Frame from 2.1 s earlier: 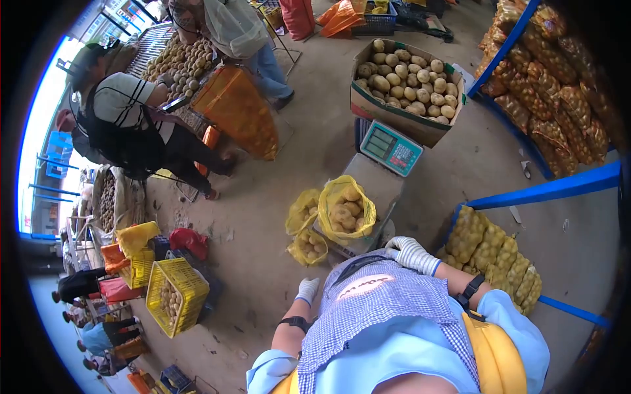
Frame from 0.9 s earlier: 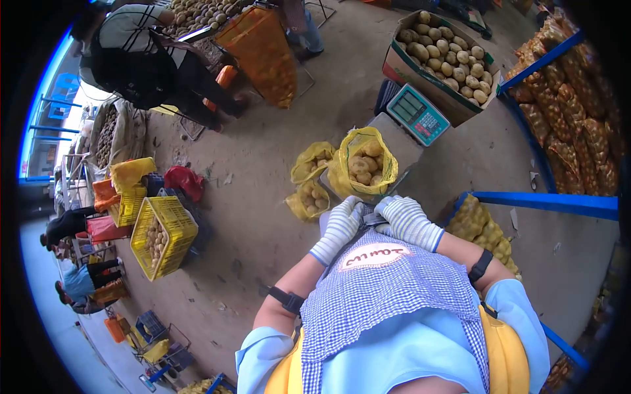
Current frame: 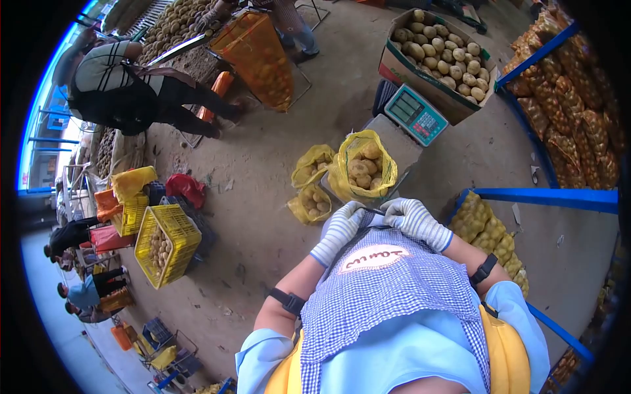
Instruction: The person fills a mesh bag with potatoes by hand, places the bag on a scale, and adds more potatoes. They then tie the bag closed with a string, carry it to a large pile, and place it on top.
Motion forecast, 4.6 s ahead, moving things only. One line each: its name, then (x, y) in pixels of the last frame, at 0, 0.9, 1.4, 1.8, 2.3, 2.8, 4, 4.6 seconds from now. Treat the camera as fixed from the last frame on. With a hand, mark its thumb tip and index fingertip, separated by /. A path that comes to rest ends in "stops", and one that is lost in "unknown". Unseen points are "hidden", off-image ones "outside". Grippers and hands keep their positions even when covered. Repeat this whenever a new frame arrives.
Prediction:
yellow mesh bag of potatoes: (364, 167) (359, 167) (360, 165) (365, 161) (378, 155) (372, 197) (363, 175) (368, 168)
green string: hidden hidden hidden (372, 199) (362, 148) (371, 136) (413, 166) (409, 159)
left hand: (360, 212)/(363, 210) (345, 189)/(345, 189) (335, 182)/(334, 182) (370, 207)/(363, 195) (373, 152)/(380, 171) (379, 148)/(376, 179) (371, 189)/(369, 180) (375, 167)/(378, 181)
right hand: (388, 218)/(389, 215) (361, 201)/(354, 194) (382, 156)/(383, 157) (381, 197)/(381, 199) (380, 180)/(375, 159) (371, 183)/(359, 179) (435, 139)/(440, 156) (434, 142)/(438, 156)

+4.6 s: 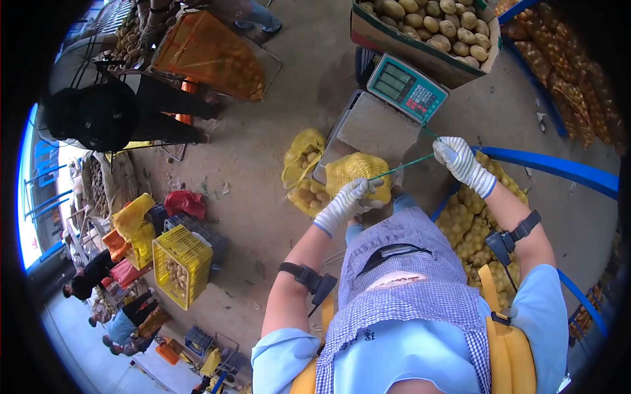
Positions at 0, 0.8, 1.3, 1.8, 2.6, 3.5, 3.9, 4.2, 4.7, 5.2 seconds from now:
yellow mesh bag of potatoes: (358, 177) (354, 175) (354, 173) (345, 178) (338, 183) (345, 175) (343, 179) (344, 180) (347, 176) (340, 184)
green string: (406, 165) (350, 186) (321, 196) (381, 203) (350, 164) hidden hidden (345, 212) hidden hidden
left hand: (366, 180)/(372, 192) (374, 166)/(373, 170) (381, 184)/(375, 180) (366, 171)/(363, 170) (374, 190)/(371, 190) (373, 175)/(356, 172) (375, 163)/(368, 163) (381, 179)/(374, 173) (365, 179)/(370, 167) (371, 189)/(370, 174)
right hand: (435, 143)/(442, 160) (337, 247)/(333, 241) (338, 198)/(326, 176) (376, 213)/(384, 213) (340, 162)/(343, 170) (329, 204)/(321, 194) (362, 207)/(360, 201) (376, 233)/(373, 232) (351, 206)/(351, 203) (375, 170)/(374, 172)

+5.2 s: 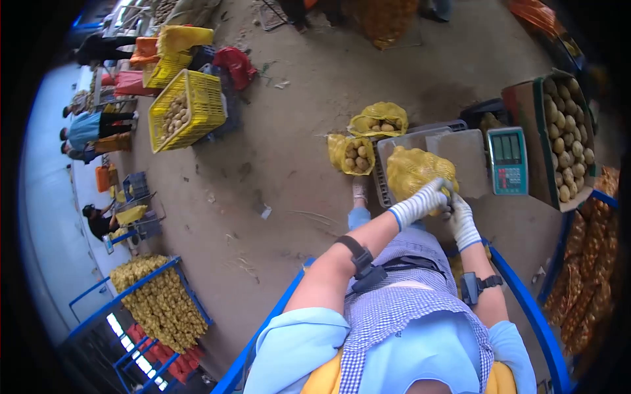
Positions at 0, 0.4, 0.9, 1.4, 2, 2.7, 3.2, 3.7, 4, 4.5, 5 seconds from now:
yellow mesh bag of potatoes: (419, 173) (414, 175) (414, 174) (429, 180) (465, 193) (423, 203) (393, 299) (400, 346) (415, 358) (424, 324) (424, 324)
left hand: (444, 202)/(450, 190) (441, 216)/(443, 195) (441, 189)/(441, 186) (435, 179)/(436, 170) (462, 200)/(464, 198) (398, 226)/(401, 226) (377, 329)/(370, 327) (380, 354)/(393, 343) (378, 308)/(387, 297) (346, 265)/(344, 255) (309, 188)/(306, 184)
right hand: (451, 191)/(448, 191) (455, 187)/(449, 183) (445, 185)/(449, 177) (444, 192)/(443, 185) (434, 210)/(441, 184) (399, 210)/(407, 193) (393, 288)/(383, 278) (409, 348)/(405, 344) (409, 368)/(408, 366) (385, 296)/(384, 295) (368, 231)/(370, 234)

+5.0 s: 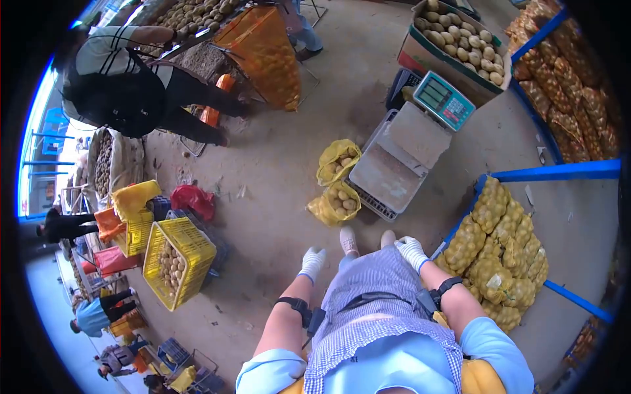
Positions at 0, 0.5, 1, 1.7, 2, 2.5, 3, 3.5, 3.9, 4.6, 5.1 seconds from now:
yellow mesh bag of potatoes: (338, 162) (337, 158) (325, 153) (354, 163) (393, 169) (402, 163) (402, 160) (396, 149) (412, 161) (407, 155) (401, 158)
potato: hidden hidden hidden hidden hidden hidden hidden hidden hidden (396, 146) (455, 82)
left hand: (325, 249)/(320, 250) (324, 183)/(311, 193) (306, 166)/(309, 170) (315, 135)/(321, 142) (379, 132)/(379, 138) (390, 140)/(379, 139) (354, 218)/(349, 217) (398, 146)/(368, 146) (393, 154)/(381, 157) (390, 161)/(384, 160) (387, 159)/(376, 153)
right hand: (395, 241)/(399, 243) (350, 153)/(357, 142) (336, 136)/(338, 140) (399, 171)/(395, 185) (428, 193)/(423, 205) (430, 186)/(428, 192) (425, 163)/(443, 148) (414, 143)/(422, 133) (458, 152)/(456, 154) (404, 151)/(401, 144) (455, 90)/(455, 79)

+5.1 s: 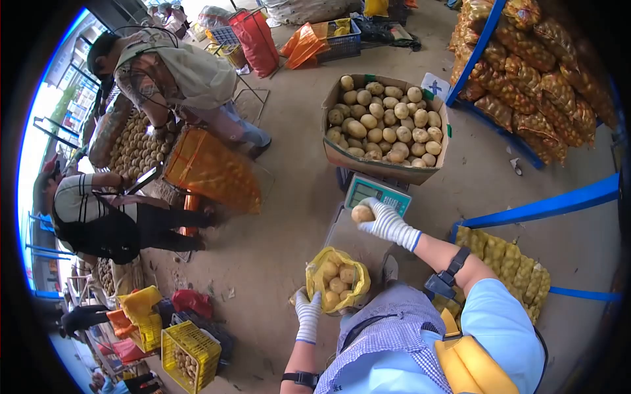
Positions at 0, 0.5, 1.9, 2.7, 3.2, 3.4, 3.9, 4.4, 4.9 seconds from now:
white paper label: hidden hidden hidden hidden hidden hidden hidden (335, 259) (341, 277)
potato: (362, 214) (405, 107) hidden hidden hidden hidden hidden hidden hidden
left hand: (318, 293)/(310, 288) (320, 289)/(306, 286) (320, 293)/(314, 290) (345, 334)/(342, 325) (341, 323)/(338, 321) (340, 321)/(338, 318) (340, 321)/(338, 319) (315, 300)/(306, 298) (324, 304)/(322, 301)
right hand: (361, 227)/(363, 208) (411, 123)/(413, 103) (347, 286)/(340, 277) (367, 335)/(367, 329) (352, 336)/(352, 327) (356, 334)/(357, 327) (362, 332)/(364, 326) (347, 263)/(354, 261) (344, 297)/(339, 289)

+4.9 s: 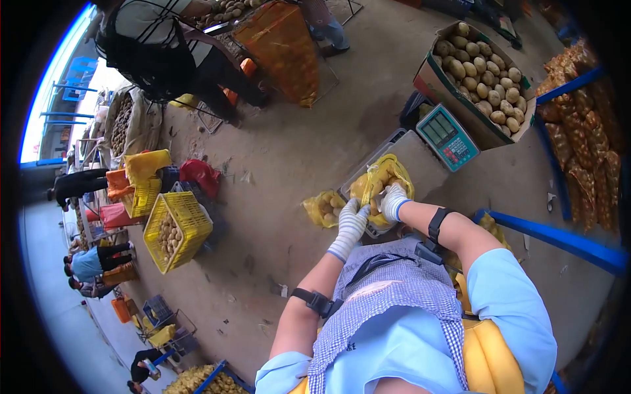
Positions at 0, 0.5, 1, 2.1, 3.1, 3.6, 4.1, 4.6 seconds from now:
yellow mesh bag of potatoes: (383, 187) (385, 190) (399, 194) (393, 229) (382, 199) (389, 196) (380, 191) (374, 193)
green string: hidden hidden (409, 220) (413, 211) (426, 197) (398, 204) (360, 194) (385, 185)
left hand: (368, 206)/(366, 203) (364, 200)/(363, 198) (396, 220)/(402, 196) (409, 234)/(399, 203) (385, 217)/(381, 207) (382, 186)/(383, 198) (402, 202)/(393, 199) (398, 201)/(392, 197)
right hand: (384, 211)/(381, 201) (411, 185)/(414, 174) (414, 233)/(416, 230) (414, 219)/(402, 226) (453, 192)/(457, 192) (418, 240)/(421, 240) (377, 265)/(375, 263) (380, 172)/(380, 181)

